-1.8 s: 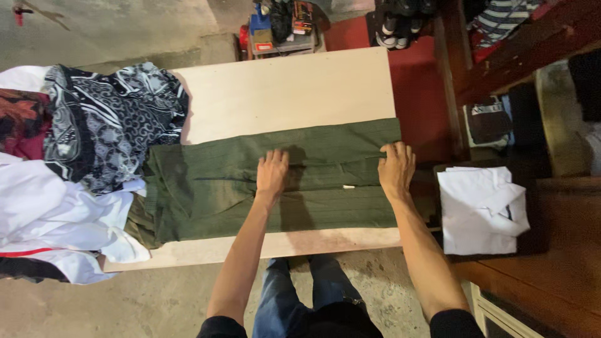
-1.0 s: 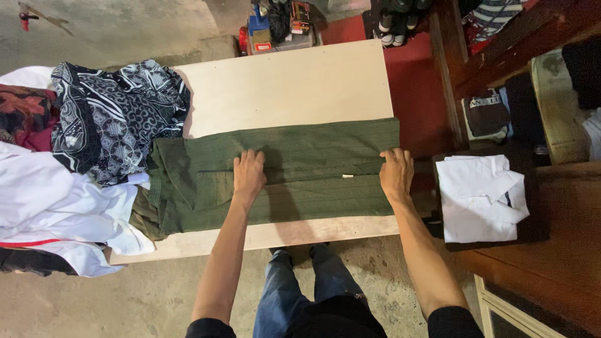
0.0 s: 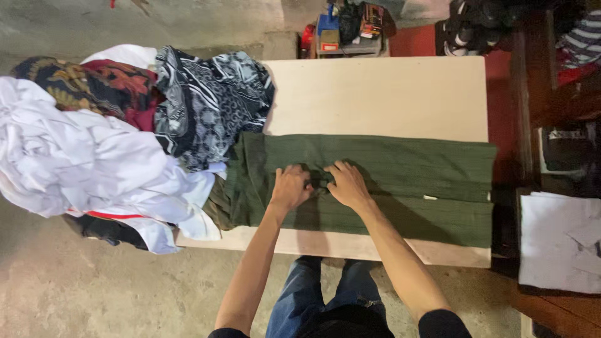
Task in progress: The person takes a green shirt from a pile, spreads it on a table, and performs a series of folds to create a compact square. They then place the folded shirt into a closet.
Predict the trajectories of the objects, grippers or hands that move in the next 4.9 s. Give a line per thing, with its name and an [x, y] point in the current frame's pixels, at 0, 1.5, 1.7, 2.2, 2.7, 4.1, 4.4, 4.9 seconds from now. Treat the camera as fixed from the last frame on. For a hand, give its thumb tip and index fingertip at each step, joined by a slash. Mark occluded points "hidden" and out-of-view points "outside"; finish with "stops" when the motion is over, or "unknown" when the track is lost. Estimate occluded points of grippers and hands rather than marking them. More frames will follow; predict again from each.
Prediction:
green shirt: [362, 186] [341, 178] [346, 177] [349, 183] [341, 181] [355, 184] [352, 185] [348, 180]
left hand: [308, 189]/[306, 179] [318, 155]/[307, 128] [361, 152]/[357, 122] [398, 161]/[389, 138] [338, 150]/[325, 131] [275, 171]/[258, 155] [265, 150]/[249, 127] [431, 207]/[431, 198]
right hand: [329, 185]/[325, 170] [449, 165]/[469, 146] [452, 158]/[481, 139] [419, 157]/[435, 134] [447, 157]/[467, 135] [330, 175]/[331, 157] [381, 168]/[376, 162] [476, 174]/[485, 165]

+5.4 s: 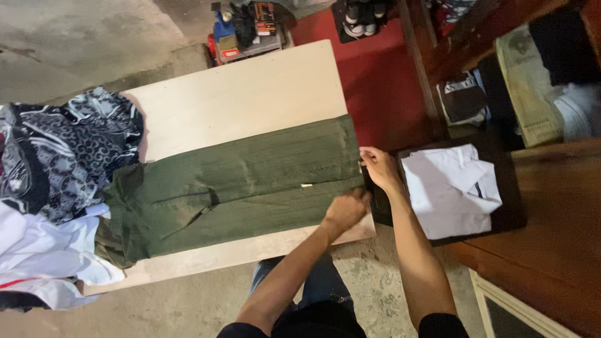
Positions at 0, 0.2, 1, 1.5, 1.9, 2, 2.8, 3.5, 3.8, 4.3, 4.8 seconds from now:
green shirt: [237, 192] [234, 190] [237, 192] [230, 195] [198, 202] [192, 205] [200, 204] [217, 192] [255, 176] [269, 173] [275, 173]
left hand: [364, 207]/[364, 195] [355, 200]/[344, 170] [342, 207]/[338, 193] [331, 210]/[327, 195] [265, 209]/[257, 187] [244, 214]/[236, 192] [199, 221]/[196, 218] [289, 201]/[270, 181] [320, 195]/[306, 169] [220, 196]/[214, 189] [219, 200]/[214, 192]
right hand: [363, 153]/[362, 150] [358, 155]/[359, 149] [342, 154]/[353, 151] [341, 143]/[355, 127] [267, 147]/[273, 126] [244, 153]/[245, 132] [256, 166]/[262, 155] [278, 167]/[287, 159] [320, 145]/[325, 133] [325, 157]/[336, 135] [219, 197]/[221, 185]

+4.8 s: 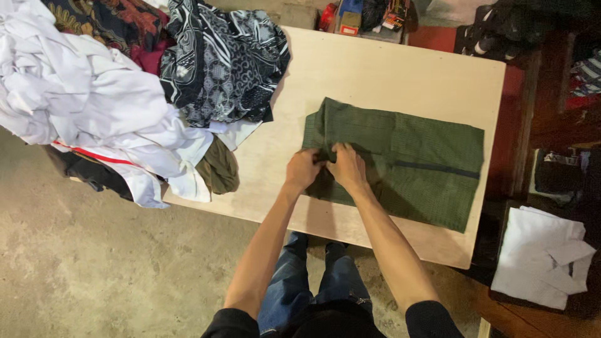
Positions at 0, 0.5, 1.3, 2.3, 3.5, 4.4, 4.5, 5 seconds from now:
green shirt: [393, 163] [388, 161] [390, 160] [392, 158] [384, 160] [376, 154] [368, 153] [341, 149]
left hand: [321, 164]/[318, 154] [322, 153]/[320, 149] [321, 128]/[322, 124] [398, 145]/[398, 130] [379, 145]/[377, 142] [424, 137]/[422, 143] [411, 134]/[407, 137] [313, 130]/[310, 132]
right hand: [329, 161]/[335, 150] [338, 155]/[343, 144] [331, 163]/[331, 156] [457, 167]/[458, 158] [458, 165]/[467, 163] [424, 151]/[420, 130] [413, 151]/[405, 129] [337, 153]/[335, 139]

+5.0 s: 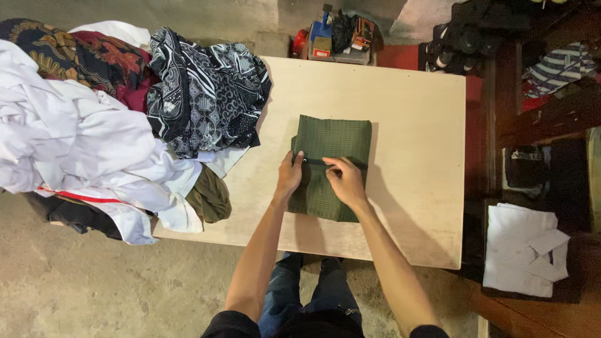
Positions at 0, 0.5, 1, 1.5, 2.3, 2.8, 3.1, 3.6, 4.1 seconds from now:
left hand: [302, 151]/[298, 153] [297, 160]/[292, 161] [307, 159]/[299, 147] [339, 159]/[329, 130] [328, 164]/[324, 146] [310, 190]/[295, 167] [293, 188]/[279, 167] [289, 181]/[283, 173] [288, 175]/[286, 170]
right hand: [327, 172]/[324, 159] [327, 172]/[336, 149] [331, 169]/[340, 146] [337, 158]/[347, 132] [332, 172]/[342, 154] [340, 184]/[356, 163] [353, 188]/[371, 172] [344, 171]/[353, 172] [337, 157]/[344, 140]

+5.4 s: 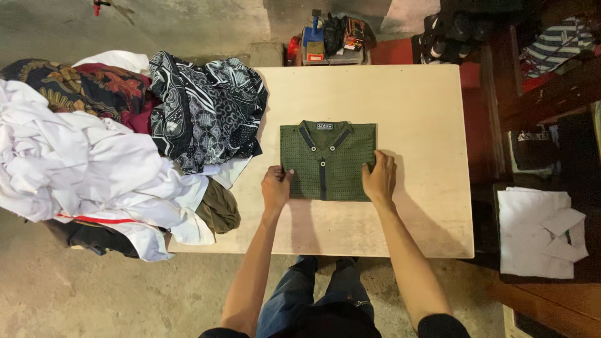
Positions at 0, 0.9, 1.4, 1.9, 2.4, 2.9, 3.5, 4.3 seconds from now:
left hand: [290, 171]/[281, 169] [290, 186]/[278, 187] [284, 179]/[281, 185] [316, 174]/[307, 157] [317, 169]/[297, 150] [306, 166]/[285, 149] [318, 160]/[298, 140] [310, 154]/[295, 138]
right hand: [364, 165]/[375, 153] [369, 160]/[376, 150] [369, 157]/[376, 148] [328, 176]/[333, 157] [343, 167]/[355, 145] [348, 164]/[363, 143] [335, 162]/[351, 141] [341, 152]/[357, 133]

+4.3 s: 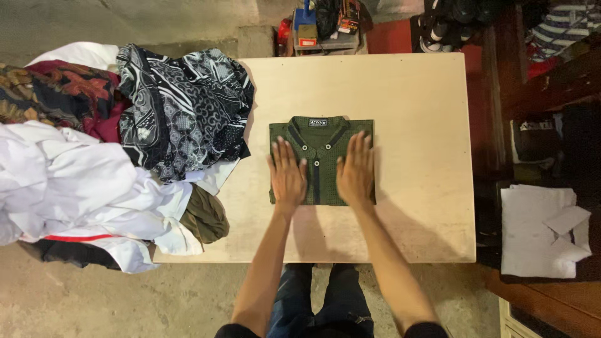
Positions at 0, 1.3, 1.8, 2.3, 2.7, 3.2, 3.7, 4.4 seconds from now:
left hand: [303, 158]/[286, 141] [299, 164]/[283, 144] [299, 159]/[281, 140] [317, 178]/[308, 157] [302, 191]/[287, 171] [281, 190]/[269, 177] [281, 187]/[274, 179] [280, 170]/[277, 160]
right hand: [337, 156]/[354, 135] [336, 169]/[351, 144] [340, 159]/[358, 135] [328, 177]/[335, 155] [343, 191]/[352, 167] [362, 184]/[375, 164] [360, 185]/[379, 163] [363, 162]/[373, 156]

